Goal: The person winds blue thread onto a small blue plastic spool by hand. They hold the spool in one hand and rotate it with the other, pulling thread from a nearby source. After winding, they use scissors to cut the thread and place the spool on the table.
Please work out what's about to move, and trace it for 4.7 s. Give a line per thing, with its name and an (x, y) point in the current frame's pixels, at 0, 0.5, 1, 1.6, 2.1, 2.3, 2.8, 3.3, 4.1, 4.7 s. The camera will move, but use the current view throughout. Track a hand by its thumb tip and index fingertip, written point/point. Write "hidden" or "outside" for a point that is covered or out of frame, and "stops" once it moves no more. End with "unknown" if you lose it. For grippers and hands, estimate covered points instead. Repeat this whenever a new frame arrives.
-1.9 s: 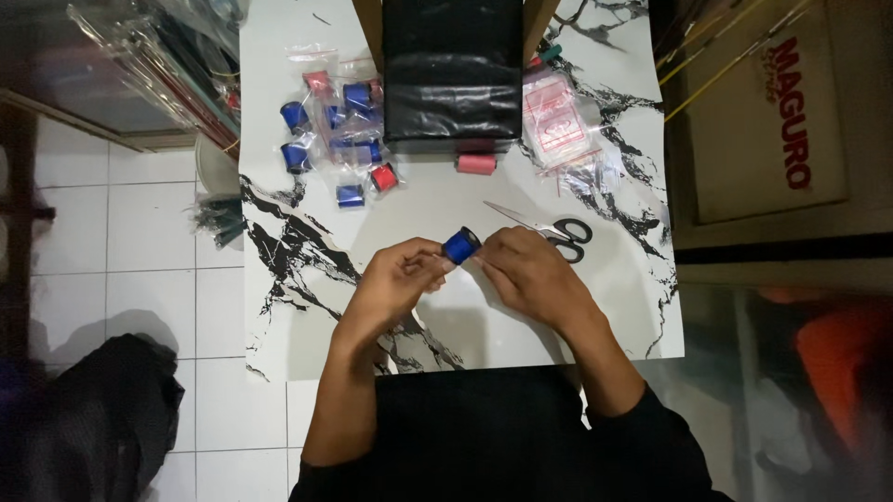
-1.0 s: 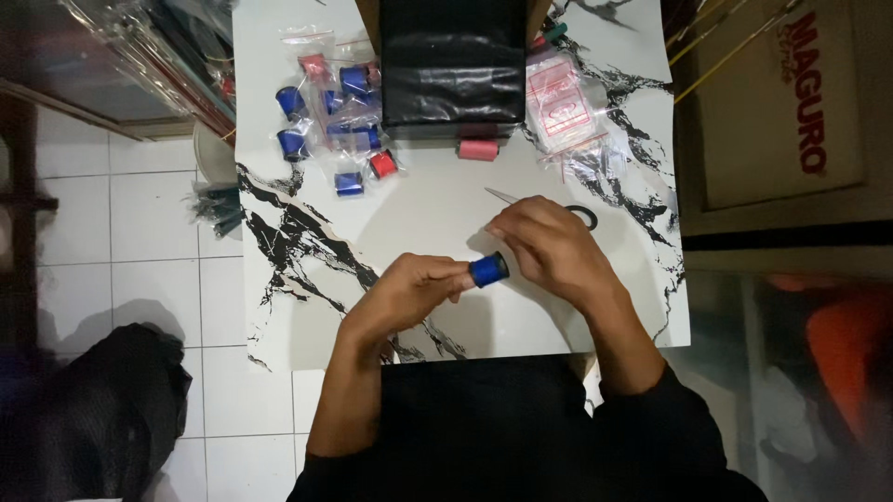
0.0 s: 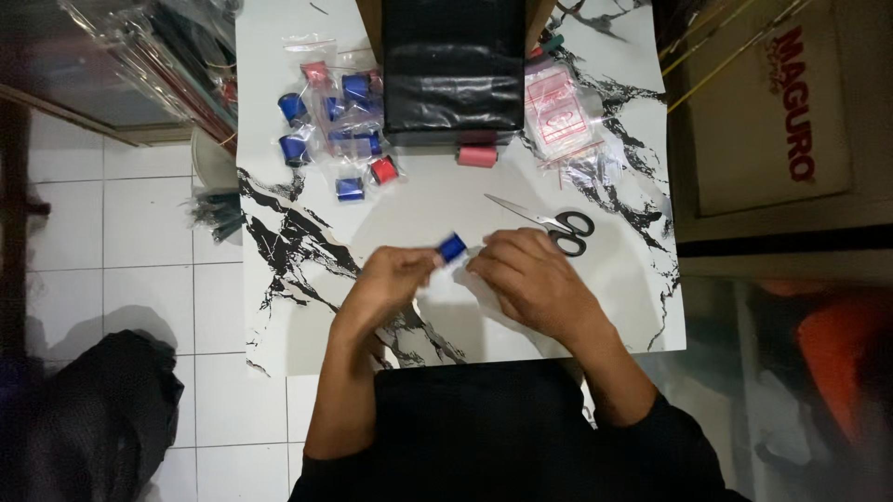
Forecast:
small spool of blue thread: (451, 248) (438, 246) (451, 251) (458, 271) (485, 312) (459, 253) (464, 254) (480, 276) (471, 304) (482, 328)
left hand: (433, 263)/(442, 256) (415, 263)/(424, 254) (418, 270)/(434, 263) (434, 284)/(453, 274) (453, 321)/(473, 312) (441, 269)/(450, 257) (447, 266)/(454, 258) (450, 291)/(461, 285) (441, 312)/(452, 309) (456, 328)/(467, 326)
right hand: (485, 270)/(474, 267) (478, 299)/(473, 297) (489, 298)/(481, 291) (494, 308)/(489, 308) (503, 267)/(496, 272) (492, 319)/(492, 320) (491, 306)/(487, 307) (503, 285)/(497, 288) (505, 288)/(483, 288) (514, 271)/(495, 267)

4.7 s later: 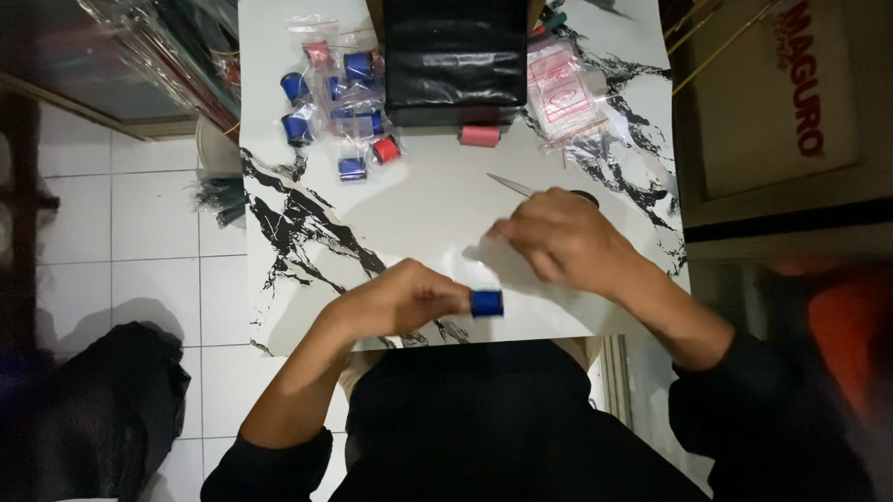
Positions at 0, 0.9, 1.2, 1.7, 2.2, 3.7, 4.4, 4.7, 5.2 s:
small spool of blue thread: (486, 303) (462, 237) (491, 280) (497, 276) (503, 285) (481, 265) (500, 285) (470, 251) (469, 251)
left hand: (460, 302)/(470, 301) (442, 249)/(454, 242) (465, 286)/(479, 279) (467, 286)/(485, 276) (479, 298)/(496, 284) (461, 279)/(474, 270) (476, 291)/(491, 283) (452, 262)/(464, 253) (452, 264)/(464, 254)
right hand: (518, 241)/(499, 237) (499, 286)/(502, 295) (508, 235)/(494, 239) (506, 228)/(491, 230) (504, 239)/(494, 237) (512, 261)/(510, 267) (504, 247)/(508, 249) (501, 279)/(503, 279) (501, 273)/(502, 275)

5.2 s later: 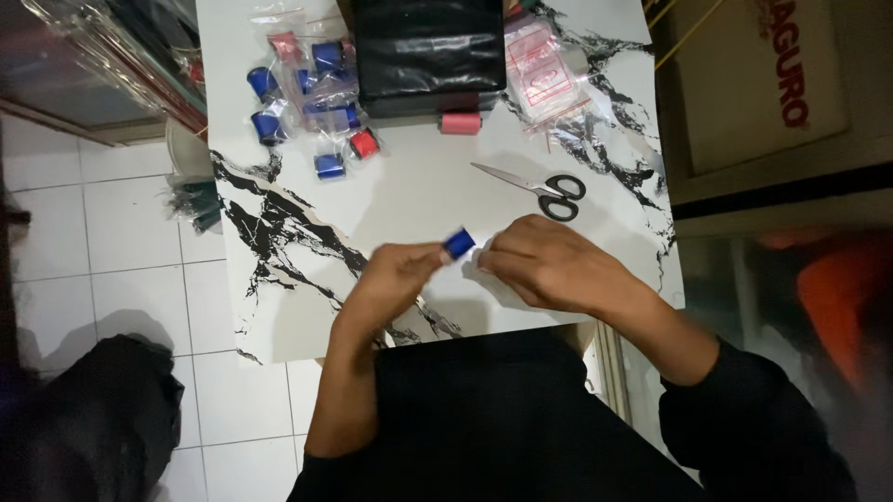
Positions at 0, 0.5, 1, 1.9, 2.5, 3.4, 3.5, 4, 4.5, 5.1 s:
small spool of blue thread: (458, 244) (456, 240) (456, 236) (474, 248) (451, 247) (501, 312) (503, 321) (500, 289) (484, 255) (466, 198)
left hand: (441, 258)/(453, 247) (441, 252)/(448, 239) (440, 252)/(447, 241) (455, 276)/(465, 260) (441, 268)/(447, 250) (479, 328)/(492, 311) (476, 333)/(492, 317) (472, 297)/(489, 285) (465, 264)/(475, 260) (453, 215)/(459, 204)
right hand: (491, 266)/(492, 268) (481, 271)/(484, 275) (494, 268)/(493, 269) (492, 254)/(496, 256) (491, 286)/(488, 288) (512, 273)/(501, 268) (518, 265)/(509, 265) (516, 218)/(497, 222) (513, 236)/(493, 244) (500, 228)/(497, 228)

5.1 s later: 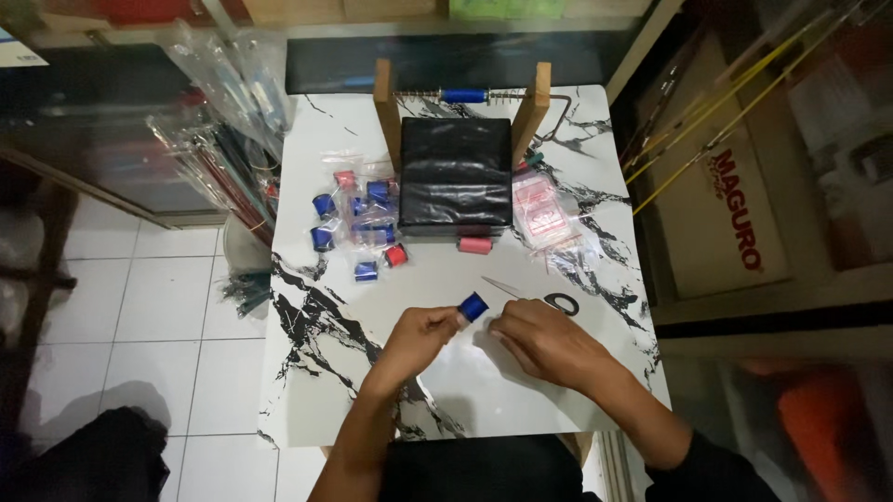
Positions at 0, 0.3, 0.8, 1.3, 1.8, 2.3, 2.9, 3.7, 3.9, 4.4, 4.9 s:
small spool of blue thread: (473, 307) (511, 360) (469, 312) (468, 309) (463, 298) (468, 317) (462, 319) (446, 315) (434, 327) (406, 302) (449, 319)
left hand: (461, 321)/(467, 312) (490, 367)/(504, 359) (457, 325)/(464, 319) (453, 322)/(460, 316) (451, 312)/(457, 300) (452, 327)/(460, 317) (450, 331)/(458, 321) (435, 329)/(445, 314) (423, 338)/(434, 326) (400, 316)/(406, 306) (432, 337)/(443, 328)
right hand: (500, 336)/(497, 336) (503, 310)/(502, 311) (491, 333)/(491, 333) (490, 346)/(488, 349) (489, 346)/(489, 350) (487, 348)/(492, 356) (479, 339)/(483, 351) (465, 332)/(460, 329) (455, 311)/(449, 282) (433, 333)/(428, 326) (458, 320)/(451, 323)

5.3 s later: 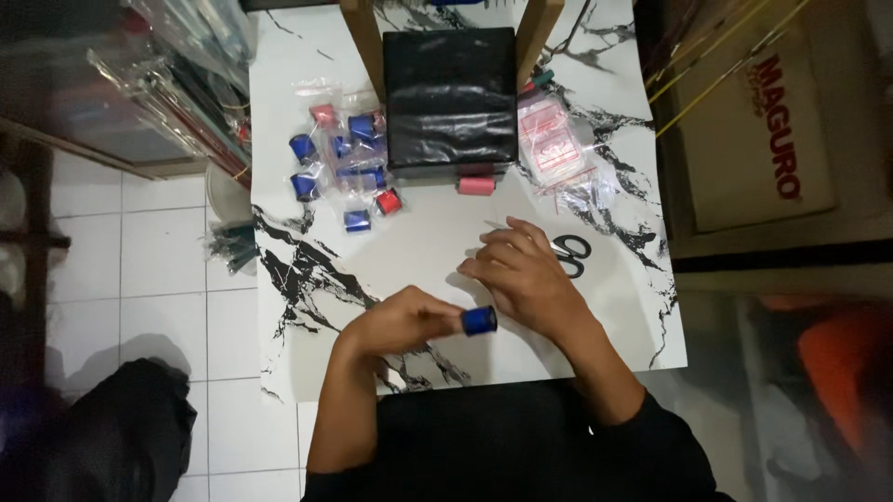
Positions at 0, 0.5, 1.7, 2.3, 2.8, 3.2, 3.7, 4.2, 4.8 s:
small spool of blue thread: (479, 321) (471, 303) (485, 303) (481, 326) (493, 377) (454, 281) (476, 308) (499, 339) (498, 324)
left hand: (461, 325)/(476, 318) (444, 312)/(458, 304) (466, 312)/(477, 302) (460, 338)/(474, 329) (468, 384)/(481, 371) (442, 303)/(450, 286) (458, 322)/(469, 310) (476, 345)/(490, 337) (483, 333)/(493, 323)
right hand: (477, 271)/(461, 270) (478, 281)/(465, 279) (496, 269)/(485, 267) (494, 294)/(486, 289) (509, 312)/(487, 308) (484, 329)/(474, 324) (494, 295)/(490, 299) (512, 283)/(498, 283) (508, 281)/(496, 283)

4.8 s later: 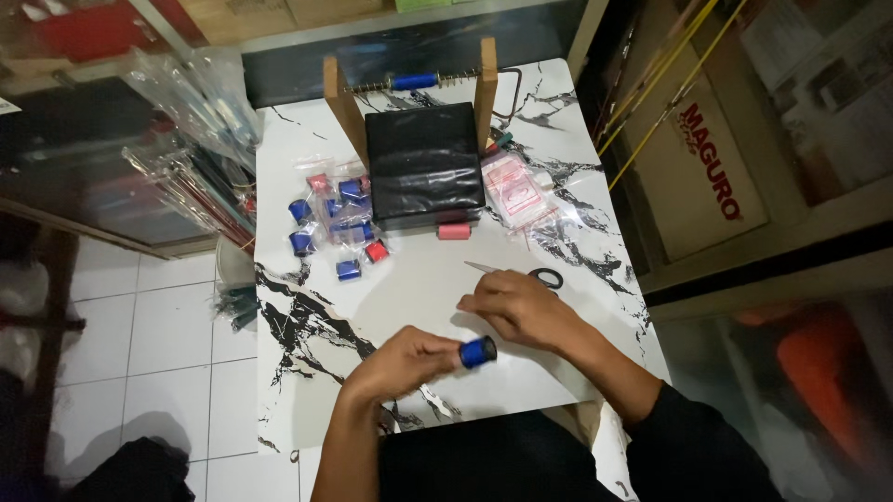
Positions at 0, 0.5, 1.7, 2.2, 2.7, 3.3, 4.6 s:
small spool of blue thread: (477, 353) (478, 359) (478, 362) (464, 311) (454, 293) (466, 302) (454, 317)
left hand: (463, 361)/(473, 353) (462, 365)/(475, 356) (458, 368)/(470, 361) (447, 324)/(455, 317) (437, 305)/(448, 299) (447, 312)/(457, 303) (435, 329)/(446, 323)
right hand: (479, 308)/(468, 311) (484, 307)/(469, 313) (490, 303)/(472, 302) (489, 285)/(463, 284) (481, 309)/(473, 312) (478, 324)/(487, 329) (481, 332)/(484, 336)

